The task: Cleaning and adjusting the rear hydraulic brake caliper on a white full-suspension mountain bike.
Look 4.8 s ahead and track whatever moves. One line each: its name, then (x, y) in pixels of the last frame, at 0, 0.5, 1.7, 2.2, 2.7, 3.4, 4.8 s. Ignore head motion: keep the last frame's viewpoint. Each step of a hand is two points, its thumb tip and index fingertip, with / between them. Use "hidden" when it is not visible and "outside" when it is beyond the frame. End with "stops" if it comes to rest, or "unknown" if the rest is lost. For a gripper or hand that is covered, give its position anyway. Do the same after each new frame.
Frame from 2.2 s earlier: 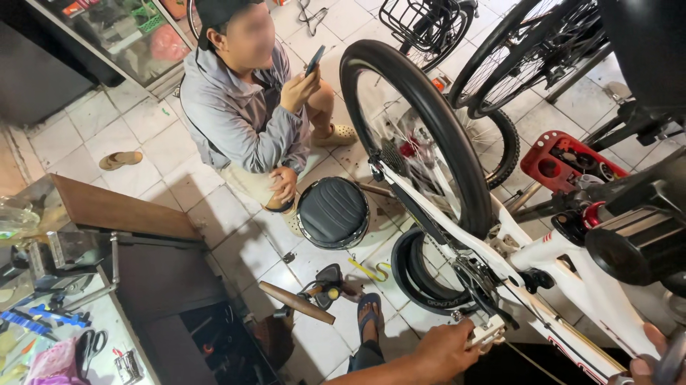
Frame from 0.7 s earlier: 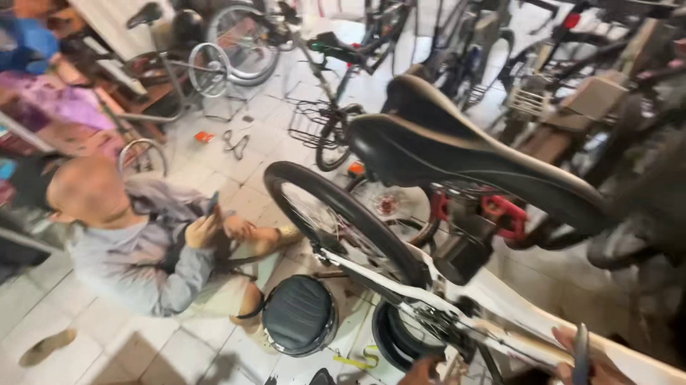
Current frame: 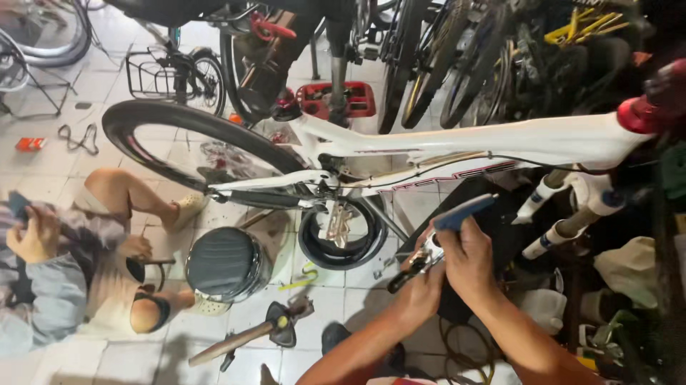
silver brake lever with black blade: (422, 260) (443, 299) (485, 349) outside outside (482, 374) outside
blue T-handle hex wrench: (464, 212) (492, 302) (495, 309) hidden hidden (488, 313) (404, 336)
left hand: (447, 262)/(450, 239) (460, 322)/(458, 302) (513, 356)/(494, 337) outside outside (509, 381)/(496, 364) outside/(387, 367)
right hand: (443, 225)/(438, 223) (481, 311)/(476, 294) (492, 324)/(487, 326) unknown

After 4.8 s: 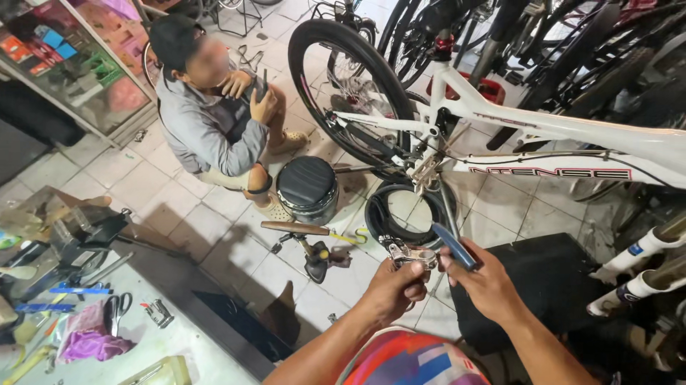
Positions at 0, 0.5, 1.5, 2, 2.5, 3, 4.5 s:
silver brake lever with black blade: (411, 257) (415, 263) (432, 256) (443, 254) (442, 254) (439, 253) (450, 248)
blue T-handle hex wrench: (454, 246) (456, 267) (476, 279) (493, 285) (488, 285) (486, 284) (499, 273)
left hand: (421, 264)/(430, 257) (436, 269)/(436, 283) (447, 273)/(446, 293) (447, 262)/(461, 278) (449, 266)/(462, 284) (450, 262)/(463, 277) (452, 257)/(473, 258)
right hand: (445, 259)/(442, 259) (448, 279)/(451, 272) (464, 284)/(467, 271) (470, 280)/(471, 266) (465, 281)/(468, 266) (465, 276)/(467, 262) (479, 262)/(481, 255)

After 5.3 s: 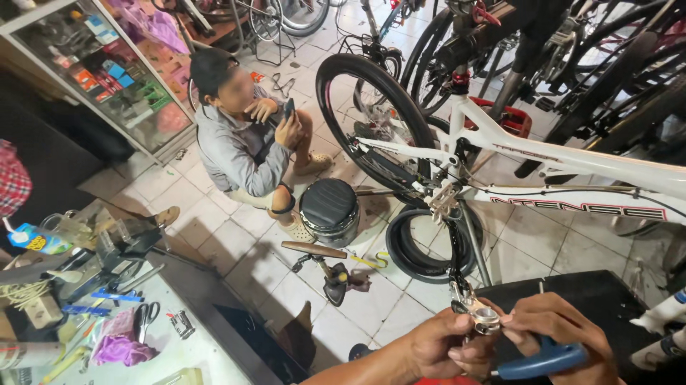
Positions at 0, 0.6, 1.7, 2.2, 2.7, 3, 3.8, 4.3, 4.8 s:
silver brake lever with black blade: (475, 311) (472, 307) (425, 297) (408, 292) (421, 289) (445, 291) (499, 299) (500, 295) (503, 293)
blue T-handle hex wrench: (541, 361) (540, 354) (482, 349) (455, 340) (466, 341) (495, 346) (548, 363) (550, 355) (553, 354)
left hand: (468, 321)/(498, 317) (466, 320)/(495, 317) (422, 310)/(448, 311) (406, 304)/(432, 303) (418, 303)/(445, 301) (444, 305)/(457, 324) (510, 315)/(524, 324) (509, 311)/(525, 320) (512, 309)/(525, 320)
right hand: (511, 334)/(508, 323) (506, 329)/(503, 321) (458, 321)/(455, 307) (437, 313)/(434, 301) (448, 311)/(446, 298) (477, 316)/(479, 301) (529, 330)/(524, 320) (527, 324)/(530, 316) (528, 319)/(533, 315)

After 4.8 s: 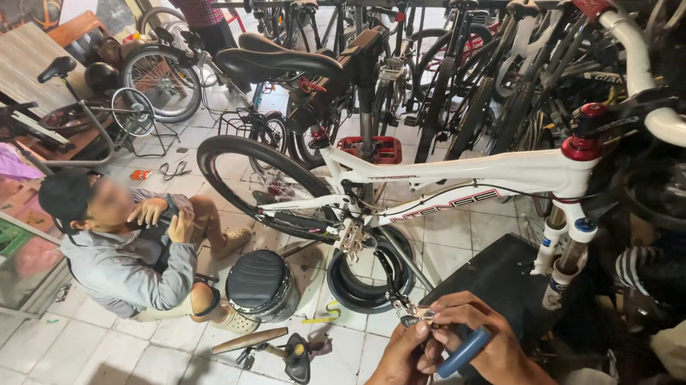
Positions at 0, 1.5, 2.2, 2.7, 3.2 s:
silver brake lever with black blade: (412, 312) (454, 315) (443, 313) (451, 320) (456, 313)
blue T-handle hex wrench: (464, 352) (497, 323) (468, 354) (486, 344) (491, 344)
left hand: (425, 323)/(440, 327) (469, 341)/(443, 287) (459, 340)/(428, 289) (460, 346)/(431, 301) (416, 373)/(410, 350)
right hand: (436, 329)/(437, 323) (478, 303)/(470, 299) (463, 323)/(455, 292) (454, 329)/(443, 298) (472, 325)/(457, 312)

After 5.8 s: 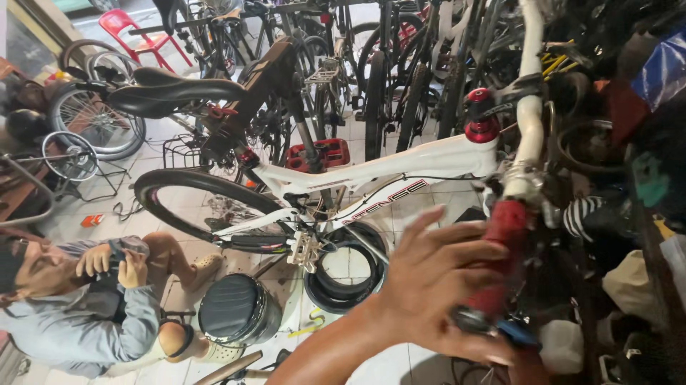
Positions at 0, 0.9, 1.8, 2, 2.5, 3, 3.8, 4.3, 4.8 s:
silver brake lever with black blade: hidden (503, 302) (466, 306) (487, 294) (533, 229) (620, 94) (641, 80) (520, 218) (477, 253)
blue T-handle hex wrench: hidden (539, 317) (528, 369) (547, 362) (521, 315) (563, 273) outside hidden hidden
white handlebar with red grips: (528, 88) (511, 133) stops
left hand: (510, 361)/(498, 280) (472, 290)/(466, 276) (476, 321)/(464, 292) (496, 309)/(485, 275) (536, 256)/(536, 213) (648, 96)/(585, 72) (636, 68)/(601, 71) (553, 237)/(502, 203) (494, 268)/(479, 235)

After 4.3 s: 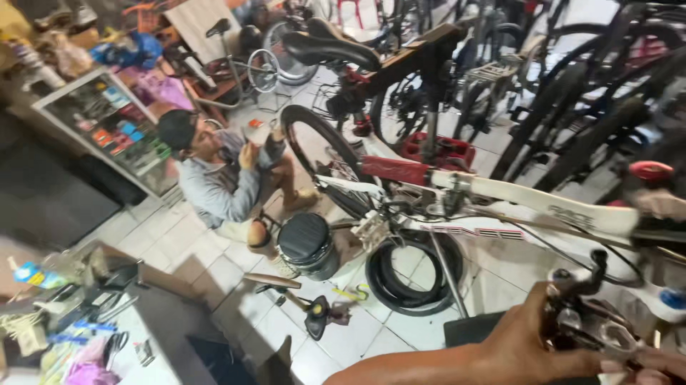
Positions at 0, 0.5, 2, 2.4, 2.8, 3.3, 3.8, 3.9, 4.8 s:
silver brake lever with black blade: (592, 319) (532, 328) (471, 335) (462, 322) (460, 319) (446, 322) (517, 364) (541, 362) outside
blue T-handle hex wrench: hidden hidden hidden hidden hidden (516, 366) outside outside outside
left hand: (608, 362)/(588, 292) (520, 346)/(536, 308) (478, 339)/(482, 324) (475, 330)/(481, 315) (463, 324)/(470, 307) (454, 324)/(465, 312) outside/(530, 325) outside/(546, 320) (664, 351)/outside

